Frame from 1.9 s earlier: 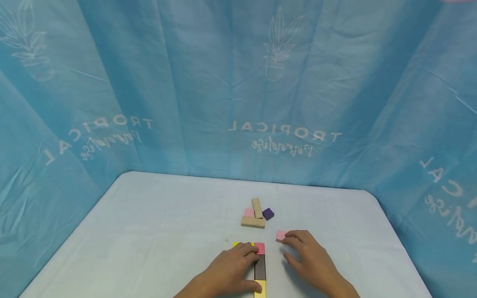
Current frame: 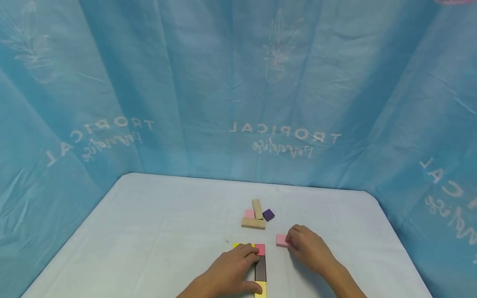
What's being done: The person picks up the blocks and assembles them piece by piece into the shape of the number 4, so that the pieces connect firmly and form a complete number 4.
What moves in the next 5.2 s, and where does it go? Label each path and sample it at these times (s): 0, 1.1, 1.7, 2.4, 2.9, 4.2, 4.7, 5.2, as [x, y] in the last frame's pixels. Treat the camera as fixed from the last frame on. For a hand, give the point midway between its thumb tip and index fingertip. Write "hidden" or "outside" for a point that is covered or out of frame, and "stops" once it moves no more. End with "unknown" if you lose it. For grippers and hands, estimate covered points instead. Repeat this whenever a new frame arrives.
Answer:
pink rectangular block: [283, 240] [275, 249] stops
right hand: [281, 243] [273, 252] [269, 251] [262, 234] [259, 227] [254, 226] [250, 224] [253, 212]

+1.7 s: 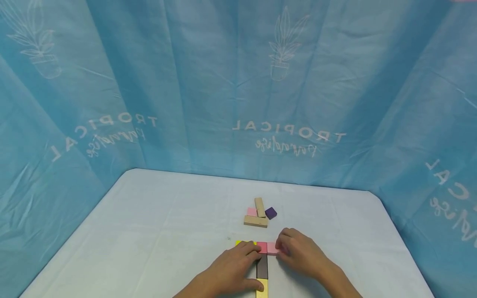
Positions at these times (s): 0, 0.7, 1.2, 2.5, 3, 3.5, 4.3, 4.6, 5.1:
right hand: [271, 250] [264, 232] [261, 225] [256, 225] [252, 223] [256, 210] [253, 204] stops

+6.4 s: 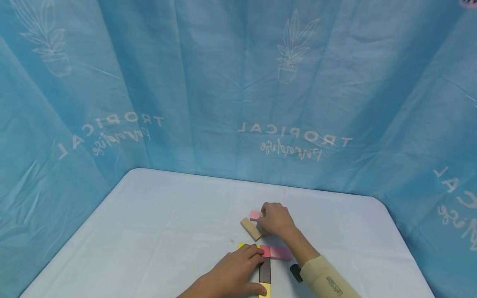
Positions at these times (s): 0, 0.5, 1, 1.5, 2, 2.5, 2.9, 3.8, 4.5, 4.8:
right hand: [255, 215] [257, 222] [256, 225] [258, 219] [255, 217] [261, 235] [257, 266] [259, 272] stops

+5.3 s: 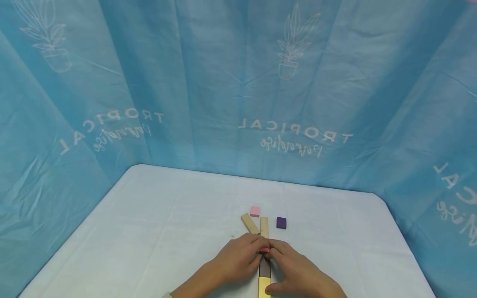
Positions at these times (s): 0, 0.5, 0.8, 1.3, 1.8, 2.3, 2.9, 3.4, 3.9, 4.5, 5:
small purple square block: [281, 223] [281, 223] [281, 223] [282, 222] [281, 221] [281, 221] [279, 220] [266, 220] [253, 224] [238, 230] [233, 236]
left hand: [260, 250] [273, 236] [279, 228] [279, 222] [277, 221] [278, 221] [275, 220] [262, 220] [250, 224] [236, 229] [231, 235]

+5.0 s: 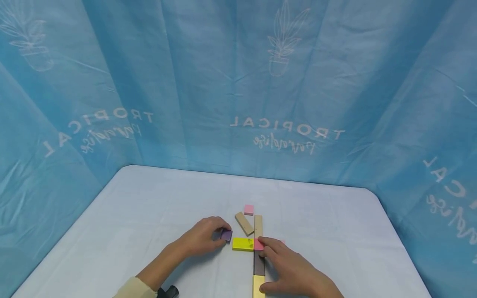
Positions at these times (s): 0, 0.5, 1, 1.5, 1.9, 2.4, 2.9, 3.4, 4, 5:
left hand: [224, 235] [224, 238] [224, 240] [224, 241] [228, 231] [239, 223] [242, 226] [237, 223] [236, 226] [236, 215]

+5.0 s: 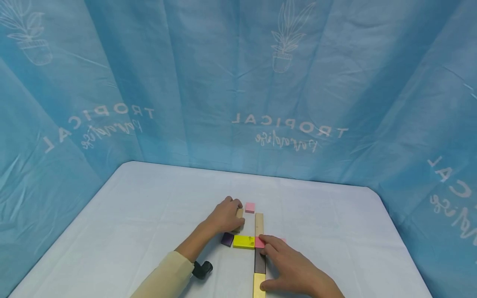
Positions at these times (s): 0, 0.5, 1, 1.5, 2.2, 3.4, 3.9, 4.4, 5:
left hand: [238, 213] [236, 215] [236, 217] [236, 217] [242, 208] [247, 204] [245, 204] [242, 205] [241, 205]

